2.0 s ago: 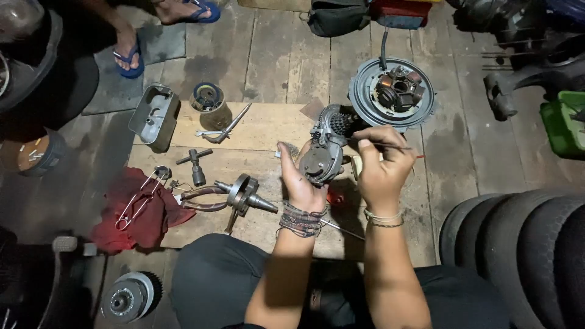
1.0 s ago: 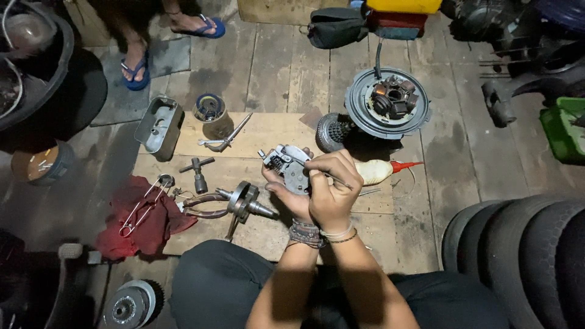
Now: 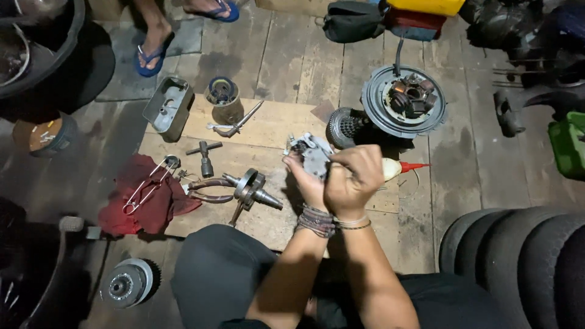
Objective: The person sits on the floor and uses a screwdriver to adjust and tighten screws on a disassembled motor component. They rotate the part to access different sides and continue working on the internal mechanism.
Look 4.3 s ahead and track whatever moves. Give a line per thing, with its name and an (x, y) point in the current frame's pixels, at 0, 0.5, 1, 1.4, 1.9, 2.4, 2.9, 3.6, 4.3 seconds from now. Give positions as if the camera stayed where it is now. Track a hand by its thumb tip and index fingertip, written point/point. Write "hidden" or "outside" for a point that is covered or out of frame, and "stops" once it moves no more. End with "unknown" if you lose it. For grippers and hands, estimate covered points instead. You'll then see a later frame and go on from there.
grey metal motor component with spring: (312, 158) (316, 156) (320, 158) (326, 157) stops
thin metal screwdriver rod: (336, 163) (382, 152) (370, 145) (380, 149) (384, 148) (395, 147) (397, 152) (381, 155) (380, 154)
left hand: (284, 156)/(300, 141) (274, 151)/(304, 141) (278, 148)/(311, 143) (284, 138)/(319, 142) (285, 143)/(324, 137) (287, 141)/(330, 141) (287, 141)/(339, 141) (286, 139)/(335, 132) (282, 141)/(326, 131)
right hand: (337, 161)/(328, 163) (365, 148)/(359, 144) (366, 143)/(358, 144) (365, 144)/(356, 145) (372, 144)/(363, 143) (378, 139)/(369, 137) (377, 141)/(370, 136) (363, 148)/(356, 142) (367, 144)/(358, 142)

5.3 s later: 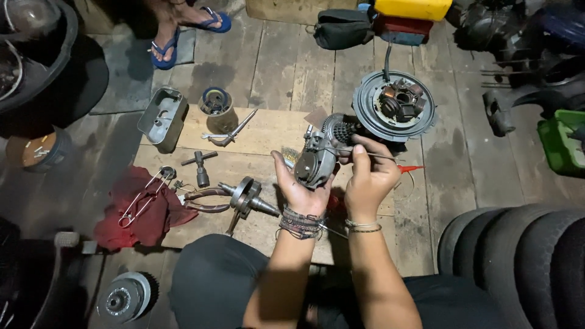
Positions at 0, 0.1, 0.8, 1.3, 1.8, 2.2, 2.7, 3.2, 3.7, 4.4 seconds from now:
grey metal motor component with spring: (315, 162) (316, 162) (341, 174) (365, 195) (362, 192) (356, 189) (354, 185) (352, 184) (339, 175) (281, 152)
thin metal screwdriver rod: (362, 153) (363, 153) (407, 146) (432, 174) (412, 182) (427, 171) (440, 167) (395, 186) (444, 183) (394, 130)
left hand: (274, 152)/(310, 143) (276, 151)/(312, 142) (309, 150)/(342, 154) (345, 166)/(366, 175) (340, 169)/(361, 178) (330, 166)/(355, 176) (319, 162)/(360, 169) (316, 157)/(356, 159) (301, 159)/(335, 161) (239, 127)/(278, 131)
right hand: (358, 146)/(353, 139) (359, 145)/(355, 139) (406, 138)/(396, 132) (435, 169)/(437, 175) (405, 182)/(407, 187) (418, 170)/(417, 175) (433, 161)/(425, 154) (390, 184)/(381, 178) (432, 175)/(423, 168) (386, 120)/(382, 109)

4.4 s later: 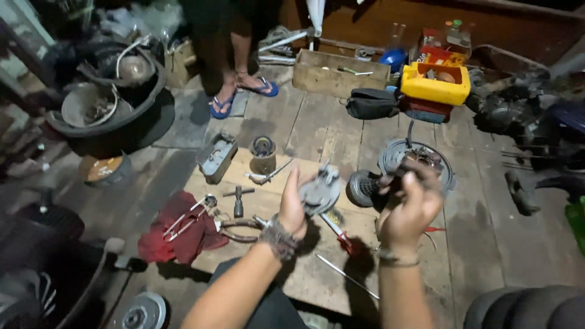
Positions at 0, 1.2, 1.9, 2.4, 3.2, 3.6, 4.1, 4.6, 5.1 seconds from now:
grey metal motor component with spring: (320, 191) (315, 201) (312, 200) (309, 199) (315, 201) (322, 206) (321, 201) (323, 204) (317, 198)
thin metal screwdriver rod: (416, 182) (353, 193) (352, 196) (376, 198) (357, 199) (364, 199) (368, 197) stops
left hand: (292, 167)/(319, 175) (280, 178)/(307, 181) (275, 179)/(303, 179) (270, 182)/(303, 177) (276, 181)/(307, 178) (288, 183)/(319, 182) (286, 181)/(316, 179) (285, 187)/(314, 184) (284, 181)/(312, 178)
right hand: (410, 174)/(407, 165) (358, 194)/(351, 196) (362, 199)/(353, 198) (383, 200)/(376, 200) (357, 197)/(353, 193) (353, 193)/(350, 189) (355, 191)/(357, 182) (359, 189)/(362, 180) (362, 192)/(365, 183)

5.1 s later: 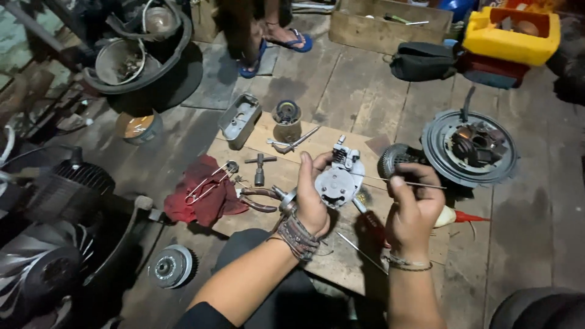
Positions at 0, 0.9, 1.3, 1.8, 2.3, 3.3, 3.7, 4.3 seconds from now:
grey metal motor component with spring: (339, 179) (329, 194) (322, 186) (330, 194) (327, 194) (323, 202) (343, 240) (347, 261)
thin metal screwdriver rod: (402, 182) (380, 187) (386, 186) (382, 188) (383, 190) (346, 181) hidden hidden
left hand: (302, 158)/(336, 155) (294, 170)/(325, 163) (283, 165)/(314, 160) (285, 170)/(317, 171) (283, 168)/(315, 170) (304, 187)/(311, 179) (330, 231)/(330, 224) (330, 253)/(332, 242)
right hand: (393, 177)/(398, 167) (372, 183)/(375, 173) (380, 181)/(386, 172) (376, 183)/(380, 175) (376, 185)/(378, 177) (346, 225)/(388, 191) (361, 256)/(393, 233) (372, 282)/(402, 263)

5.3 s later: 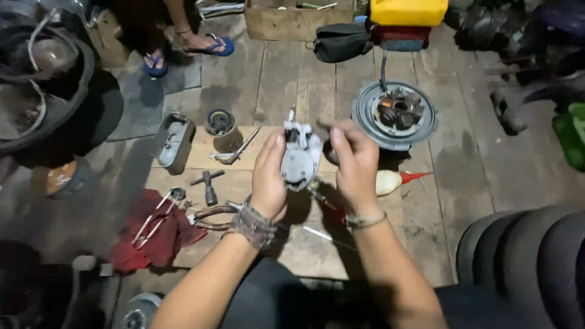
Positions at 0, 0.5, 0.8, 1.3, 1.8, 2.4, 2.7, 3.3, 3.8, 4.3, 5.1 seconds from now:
grey metal motor component with spring: (300, 157) (325, 156) (318, 158) (299, 161) (303, 163) (297, 162) (306, 165) (307, 165) (297, 159) (305, 166) (312, 163)
thin metal screwdriver rod: hidden (352, 143) (352, 148) (367, 147) (371, 149) (374, 150) (355, 153) (369, 151) (368, 148) (359, 154) (348, 156)
left hand: (281, 131)/(289, 119) (300, 139)/(313, 131) (288, 140)/(310, 135) (250, 145)/(293, 140) (262, 140)/(306, 141) (257, 141)/(297, 137) (269, 143)/(303, 141) (271, 143)/(303, 143) (258, 138)/(297, 136) (266, 144)/(303, 143) (294, 157)/(295, 129)
right hand: (332, 124)/(324, 126) (349, 136)/(347, 124) (349, 141)/(350, 125) (379, 141)/(379, 127) (375, 143)/(374, 127) (382, 143)/(378, 132) (360, 145)/(354, 138) (382, 142)/(379, 134) (381, 141)/(377, 134) (365, 145)/(359, 141) (354, 150)/(349, 144)

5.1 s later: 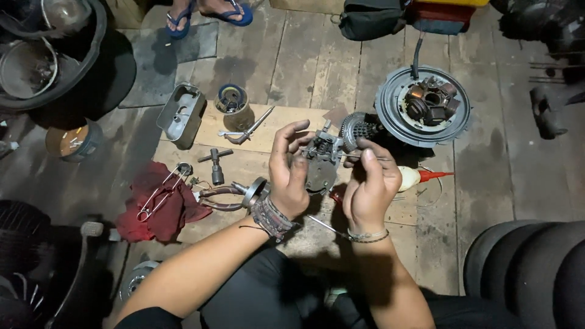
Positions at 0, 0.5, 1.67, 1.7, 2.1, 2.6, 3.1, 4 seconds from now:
grey metal motor component with spring: (320, 164) (306, 155) (310, 160) (310, 160) (315, 163) (318, 166) (312, 164) (312, 163)
thin metal screwdriver rod: (361, 156) (400, 148) (339, 156) (340, 157) (362, 163) (376, 161) (367, 167) (361, 166)
left hand: (301, 157)/(305, 123) (279, 143)/(292, 117) (290, 139)/(303, 124) (291, 138)/(305, 125) (296, 138)/(313, 130) (301, 137)/(316, 132) (288, 135)/(307, 130) (294, 138)/(314, 131)
right hand: (368, 150)/(363, 143) (413, 143)/(411, 131) (350, 160)/(343, 153) (348, 160)/(341, 155) (356, 155)/(347, 148) (373, 152)/(364, 142) (365, 157)/(355, 149) (359, 159)/(347, 155)

